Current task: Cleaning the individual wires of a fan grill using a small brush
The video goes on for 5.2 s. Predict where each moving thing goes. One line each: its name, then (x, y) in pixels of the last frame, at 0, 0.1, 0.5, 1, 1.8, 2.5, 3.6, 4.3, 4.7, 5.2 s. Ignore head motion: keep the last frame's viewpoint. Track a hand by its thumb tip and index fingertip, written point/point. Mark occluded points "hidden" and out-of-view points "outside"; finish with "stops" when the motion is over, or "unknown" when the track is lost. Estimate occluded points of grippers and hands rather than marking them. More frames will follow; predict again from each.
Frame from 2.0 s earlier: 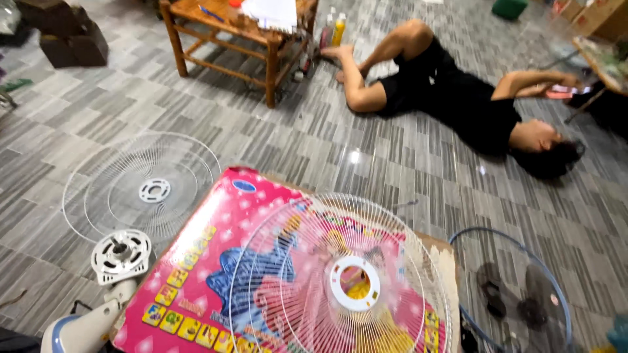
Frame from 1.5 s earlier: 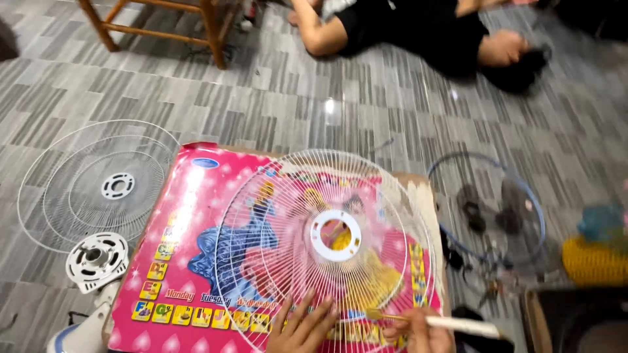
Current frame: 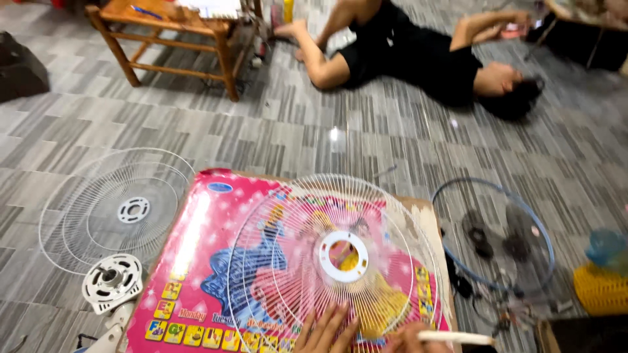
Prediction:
white wire fan grill: (343, 256) (340, 255) (340, 262) (347, 262) (363, 247) (361, 243) (364, 244) (365, 244) (360, 244) (355, 245)
small white-handled brush: hidden hidden outside outside (430, 347) (466, 338) (423, 343) (422, 334) (491, 339) (434, 345)
left hand: (352, 340)/(356, 320) (351, 331)/(351, 316) (349, 347)/(351, 328) outside/(356, 328) outside/(357, 314) outside/(357, 315) outside/(355, 316) outside/(358, 315) outside/(347, 316) outside/(359, 314)

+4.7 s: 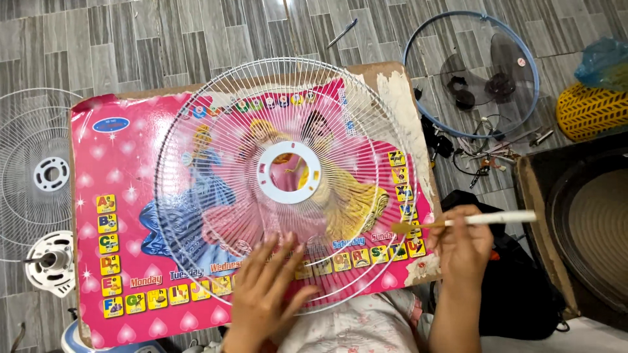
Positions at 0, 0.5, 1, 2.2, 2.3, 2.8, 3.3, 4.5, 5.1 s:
white wire fan grill: (289, 172) (281, 178) (279, 178) (287, 173) (289, 172) (282, 178) (288, 187) stops
small white-handled brush: (463, 222) (403, 243) (394, 250) (418, 230) (391, 247) (392, 253) (397, 258) (408, 243) (381, 251)
left hand: (320, 287)/(301, 247) (345, 289)/(313, 243) (349, 283)/(300, 231) (353, 276)/(316, 227) (355, 274)/(316, 224) (334, 293)/(306, 231) (342, 289)/(312, 239) (303, 319)/(273, 249) (303, 324)/(273, 250)
right hand: (459, 218)/(455, 215) (403, 237)/(400, 235) (401, 240)/(396, 241) (430, 223)/(422, 229) (421, 229)/(412, 234) (415, 238)/(406, 244) (422, 242)/(414, 247) (417, 236)/(414, 240) (395, 234)/(391, 237)

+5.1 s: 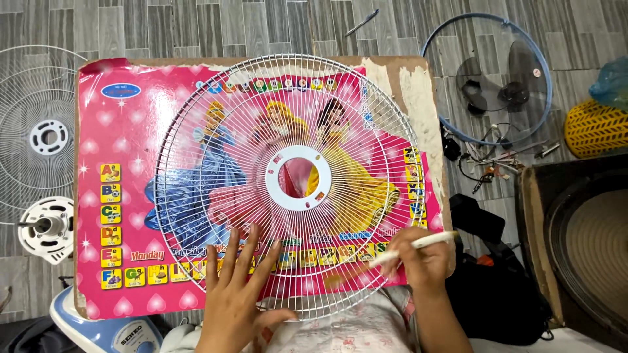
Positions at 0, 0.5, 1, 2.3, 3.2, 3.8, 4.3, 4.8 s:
white wire fan grill: (298, 177) (298, 176) (299, 175) (297, 176) (298, 173) (297, 173) (299, 178) (318, 175)
small white-handled brush: (391, 255) (398, 247) (415, 235) (450, 209) (404, 229) (435, 220) (425, 191) (441, 247)
left hand: (304, 320)/(280, 243) (304, 319)/(280, 243) (305, 319)/(280, 243) (344, 285)/(327, 248) (343, 282)/(326, 246) (331, 302)/(324, 274) (254, 290)/(206, 259) (242, 253)/(206, 211)
right hand: (408, 239)/(403, 242) (411, 236)/(405, 236) (433, 227)/(422, 230) (473, 200)/(459, 203) (424, 210)/(417, 213) (451, 211)/(445, 215) (412, 215)/(416, 193) (431, 263)/(433, 251)

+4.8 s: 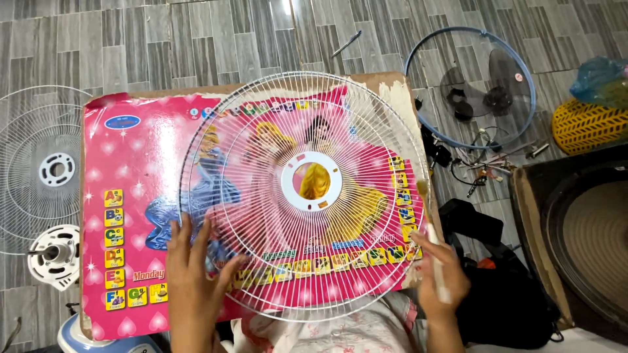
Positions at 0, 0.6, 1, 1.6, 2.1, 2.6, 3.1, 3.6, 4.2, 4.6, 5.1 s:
white wire fan grill: (311, 181) (306, 175) (304, 170) stops
small white-handled brush: (433, 240) (416, 256) (432, 236) (420, 245) (429, 241) (412, 256) (400, 265) (442, 246) (440, 245) (417, 258) (444, 241)
left hand: (245, 260)/(209, 221) (348, 299)/(322, 259) (349, 291)/(323, 250) (349, 291)/(324, 250) (351, 294)/(324, 250) (350, 293)/(325, 249) (350, 292)/(324, 249) (352, 297)/(326, 250) stops
right hand: (425, 257)/(425, 245) (441, 245)/(433, 245) (438, 237)/(436, 234) (424, 249)/(418, 245) (430, 244)/(428, 238) (431, 250)/(428, 246) (419, 256)/(416, 256) (450, 243)/(444, 243) (449, 244)/(443, 242) (434, 247)/(430, 249) (453, 237)/(448, 239)

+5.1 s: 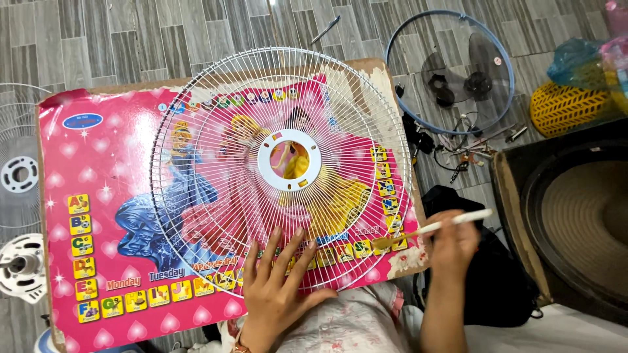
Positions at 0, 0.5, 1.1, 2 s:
small white-handled brush: (432, 227) (403, 231) (376, 243) (362, 261)
left hand: (342, 289)/(314, 241) (343, 290)/(314, 239) (311, 293)/(281, 236) (314, 299)/(282, 236)
right hand: (441, 223)/(436, 225) (406, 230)/(419, 224) (376, 245)/(388, 239) (373, 258)/(388, 254)

